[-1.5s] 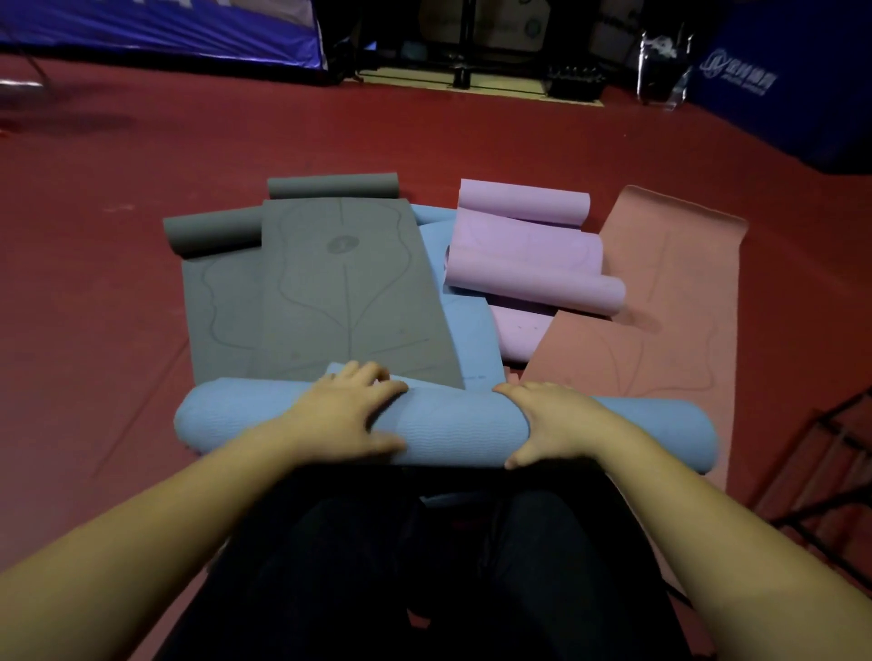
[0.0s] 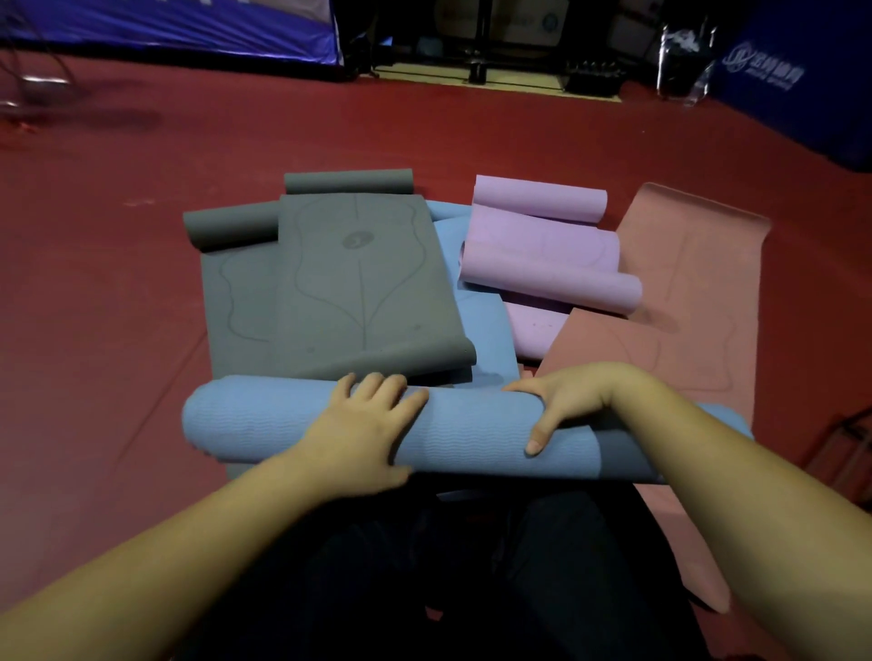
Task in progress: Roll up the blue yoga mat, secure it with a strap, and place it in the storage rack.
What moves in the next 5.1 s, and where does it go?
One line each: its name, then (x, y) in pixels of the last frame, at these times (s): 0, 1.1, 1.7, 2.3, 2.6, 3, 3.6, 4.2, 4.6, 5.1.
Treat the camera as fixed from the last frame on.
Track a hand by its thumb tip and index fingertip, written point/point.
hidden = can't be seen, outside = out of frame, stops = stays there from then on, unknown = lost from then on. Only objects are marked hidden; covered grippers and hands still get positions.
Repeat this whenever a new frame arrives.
blue yoga mat: (466, 431) (460, 412) (464, 417) (462, 435) (459, 427) (458, 413) (460, 403) (460, 443) (461, 428) (459, 417)
left hand: (410, 478)/(416, 395) (416, 451)/(423, 367) (414, 457)/(428, 365) (421, 482)/(428, 387) (409, 474)/(424, 381) (416, 439)/(431, 383) (405, 440)/(420, 358) (403, 492)/(420, 405) (398, 446)/(422, 402) (415, 439)/(422, 378)
right hand: (531, 456)/(496, 404) (511, 458)/(507, 371) (529, 464)/(513, 377) (534, 461)/(504, 409) (518, 434)/(498, 380) (524, 468)/(516, 371) (523, 448)/(507, 367) (556, 474)/(515, 413) (533, 471)/(520, 379) (529, 456)/(511, 375)

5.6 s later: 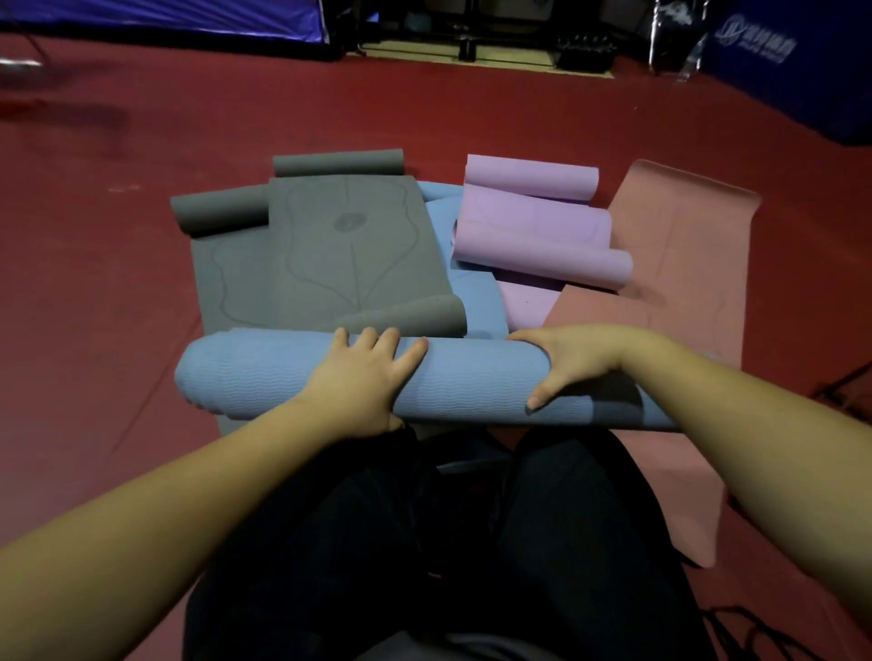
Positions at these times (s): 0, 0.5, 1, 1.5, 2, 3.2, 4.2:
blue yoga mat: (452, 380) (454, 407) (454, 392) (453, 380) (462, 385) (458, 391) (454, 391)
left hand: (402, 421)/(415, 339) (396, 461)/(414, 367) (394, 407)/(418, 367) (387, 468)/(408, 365) (396, 427)/(422, 342) (430, 350)/(393, 353) (417, 456)/(432, 363)
right hand: (529, 410)/(504, 352) (525, 416)/(504, 373) (506, 367)/(522, 355) (500, 336)/(510, 348) (503, 333)/(520, 348) (496, 343)/(510, 363) (518, 338)/(509, 324)

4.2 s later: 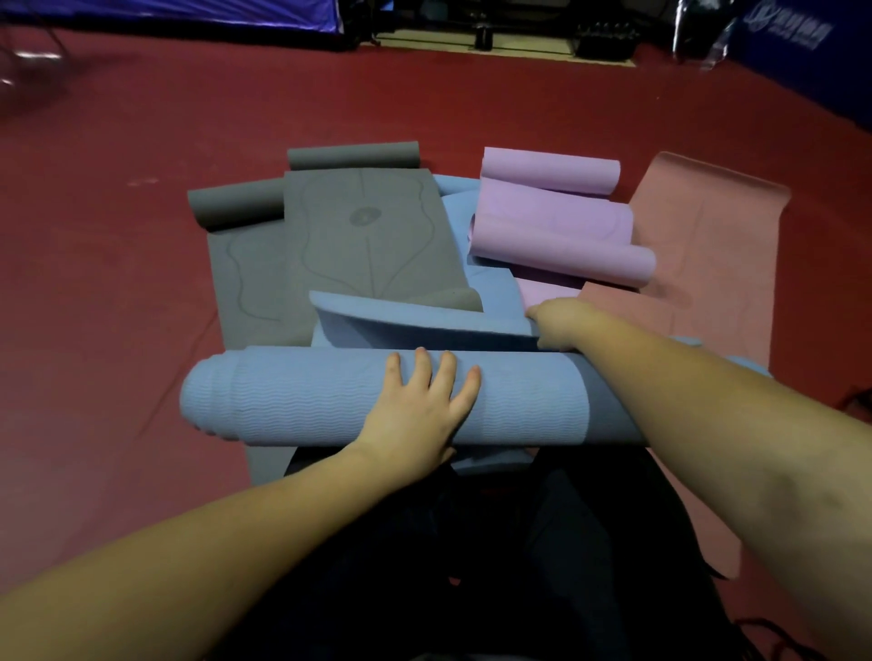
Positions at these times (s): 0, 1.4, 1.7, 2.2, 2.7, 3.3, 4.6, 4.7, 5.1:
blue yoga mat: (477, 395) (461, 377) (460, 374) (452, 370) (549, 239) (744, 299) (670, 455) (686, 453) (657, 462)
left hand: (440, 463)/(457, 367) (453, 428)/(444, 342) (459, 416)/(446, 321) (469, 403)/(450, 333) (498, 224)/(467, 244) (682, 283)/(702, 307) (680, 332)/(706, 330) (695, 315)/(723, 309) (677, 337)/(674, 327)
right hand: (544, 341)/(533, 325) (558, 337)/(537, 335) (529, 380)/(540, 336) (538, 426)/(514, 421) (631, 257)/(592, 231) (787, 356)/(740, 339) (766, 368)/(738, 355) (804, 340)/(760, 331) (736, 370)/(718, 358)

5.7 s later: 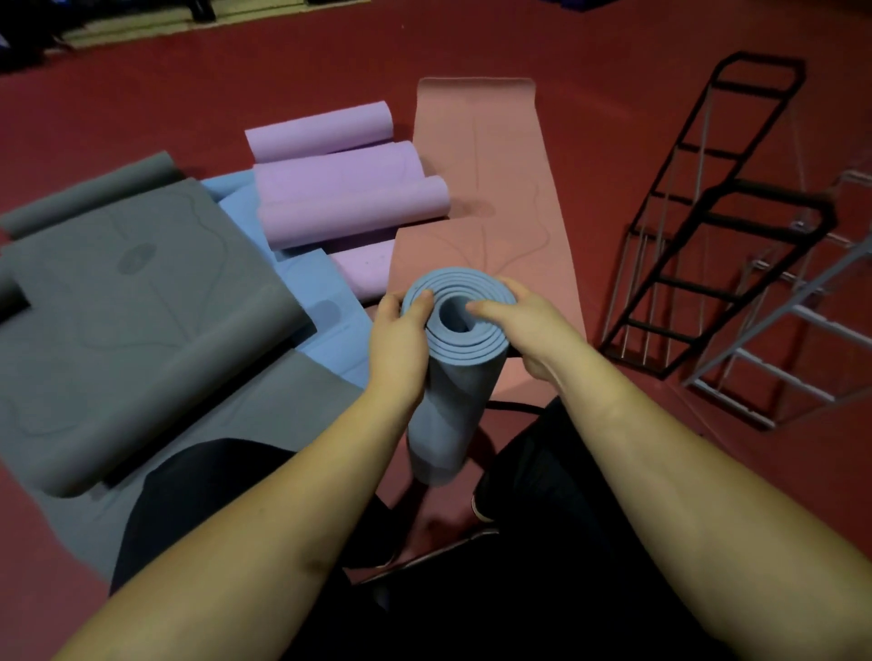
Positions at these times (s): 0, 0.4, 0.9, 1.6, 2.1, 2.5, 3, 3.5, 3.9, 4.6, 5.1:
blue yoga mat: (452, 379) (502, 348) (596, 352) (613, 355) (594, 344) (500, 349) (432, 359) (405, 350) (403, 343) stops
black elastic strap: hidden hidden (646, 442) (607, 493) (649, 370) (573, 233) (440, 255) (430, 249) (417, 274) (419, 302) (397, 307)
left hand: (433, 291)/(433, 292) (566, 314)/(522, 247) (666, 341)/(646, 283) (687, 350)/(672, 303) (649, 348)/(631, 281) (537, 357)/(519, 273) (462, 374)/(440, 281) (438, 331)/(405, 258) (436, 312)/(397, 248) (430, 313)/(392, 252) (359, 274)/(366, 273)
right hand: (465, 306)/(469, 283) (550, 270)/(543, 264) (685, 386)/(669, 390) (592, 500)/(607, 505) (638, 380)/(640, 381) (580, 244)/(580, 252) (470, 252)/(459, 260) (478, 275)/(497, 282) (449, 309)/(462, 351) (476, 307)/(469, 306) (446, 279)/(461, 260)

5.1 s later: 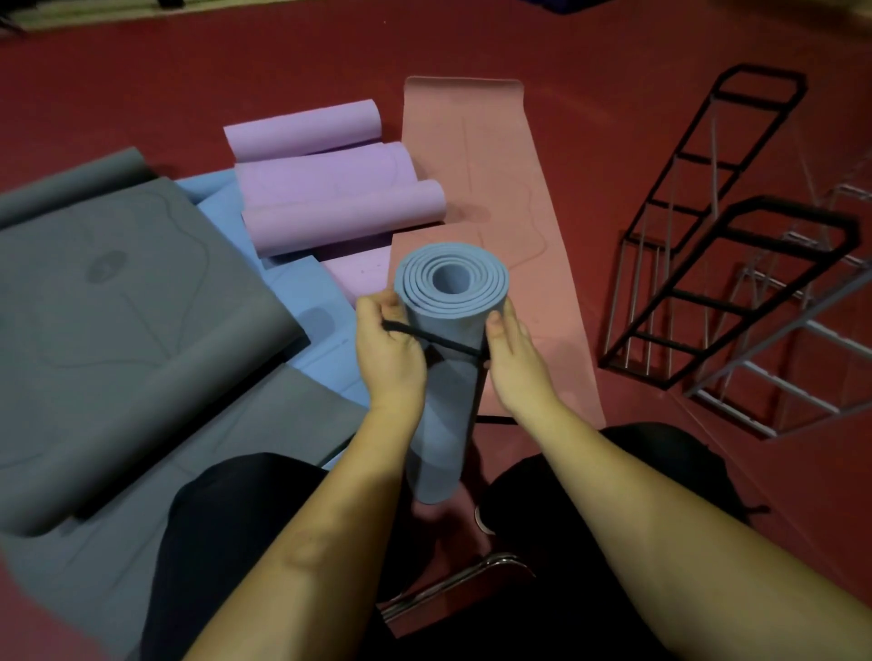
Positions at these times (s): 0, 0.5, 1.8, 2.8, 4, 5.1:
blue yoga mat: (447, 375) (442, 378) (444, 358) (443, 335) (597, 413) (663, 452)
black elastic strap: (443, 343) (441, 367) (443, 376) (441, 385) (605, 413) (710, 430)
left hand: (391, 303)/(402, 302) (386, 350)/(392, 291) (404, 296)/(423, 308) (412, 343)/(423, 346) (616, 357)/(596, 383) (690, 439)/(675, 415)
right hand: (489, 309)/(498, 284) (507, 303)/(486, 305) (481, 307)/(463, 318) (469, 348)/(459, 347) (622, 426)/(602, 429) (701, 453)/(682, 447)

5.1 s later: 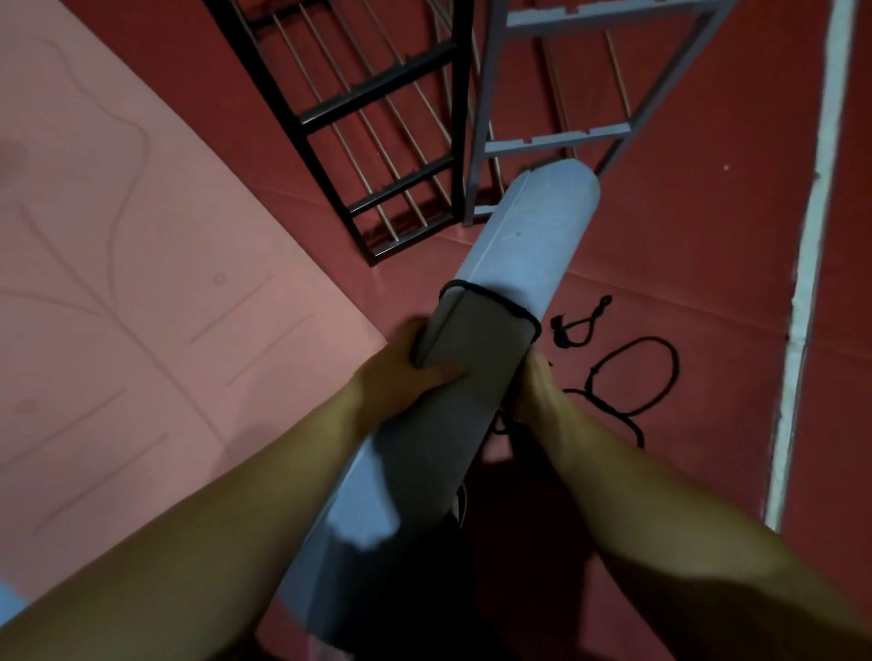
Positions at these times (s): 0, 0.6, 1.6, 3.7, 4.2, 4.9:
blue yoga mat: (456, 382) (412, 376) (454, 278) hidden hidden (558, 87)
black elastic strap: (490, 298) (438, 288) (450, 209) hidden hidden (569, 1)
left hand: (463, 367)/(435, 322) (411, 388)/(376, 335) (471, 390)/(426, 375) (506, 58)/(502, 48) (621, 101)/(596, 115) (601, 139)/(577, 147)
right hand: (504, 326)/(481, 332) (476, 315)/(444, 327) (479, 328)/(505, 323) unknown

